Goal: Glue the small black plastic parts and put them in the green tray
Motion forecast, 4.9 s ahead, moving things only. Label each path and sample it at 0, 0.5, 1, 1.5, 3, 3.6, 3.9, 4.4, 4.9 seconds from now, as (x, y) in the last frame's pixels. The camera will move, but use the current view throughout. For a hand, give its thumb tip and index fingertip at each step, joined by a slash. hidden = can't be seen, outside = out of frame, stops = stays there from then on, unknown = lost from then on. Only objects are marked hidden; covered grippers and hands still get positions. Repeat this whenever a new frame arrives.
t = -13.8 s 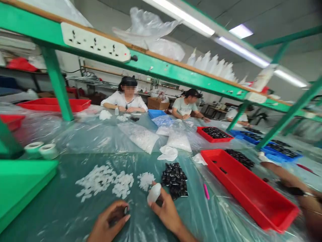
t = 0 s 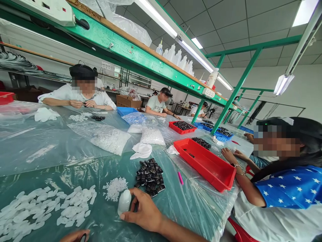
translucent glue squeeze bottle: (124, 202) (124, 203) (125, 204) (126, 209) (116, 234) (116, 236) stops
right hand: (120, 222)/(124, 198) (121, 223)/(124, 199) (122, 221)/(125, 200) (126, 219)/(124, 204) (115, 237)/(111, 226) (113, 240)/(111, 227) (116, 241)/(112, 227) outside/(110, 227) outside/(111, 227)

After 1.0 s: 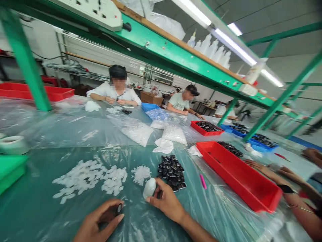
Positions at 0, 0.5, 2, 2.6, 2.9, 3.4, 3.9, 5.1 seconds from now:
translucent glue squeeze bottle: (149, 188) (152, 193) (144, 210) (145, 212) (145, 212) (143, 213) (144, 212) (146, 212)
right hand: (147, 201)/(149, 185) (153, 201)/(150, 187) (144, 212)/(140, 202) (143, 214)/(140, 204) (145, 215)/(141, 204) (142, 218)/(139, 203) (143, 216)/(140, 203) (145, 216)/(142, 203)

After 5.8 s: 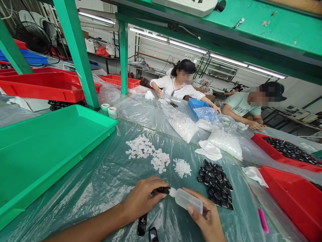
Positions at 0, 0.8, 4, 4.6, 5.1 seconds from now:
small black plastic shell: (163, 190) (163, 187) hidden hidden (160, 179)
translucent glue squeeze bottle: (188, 201) (190, 199) hidden hidden (190, 192)

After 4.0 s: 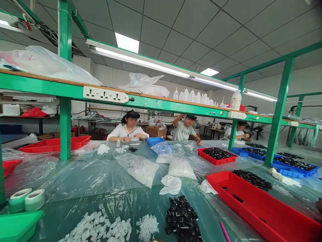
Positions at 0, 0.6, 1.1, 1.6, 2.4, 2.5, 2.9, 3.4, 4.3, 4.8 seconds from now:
small white plastic insert: hidden hidden hidden hidden hidden hidden hidden (129, 224) outside outside

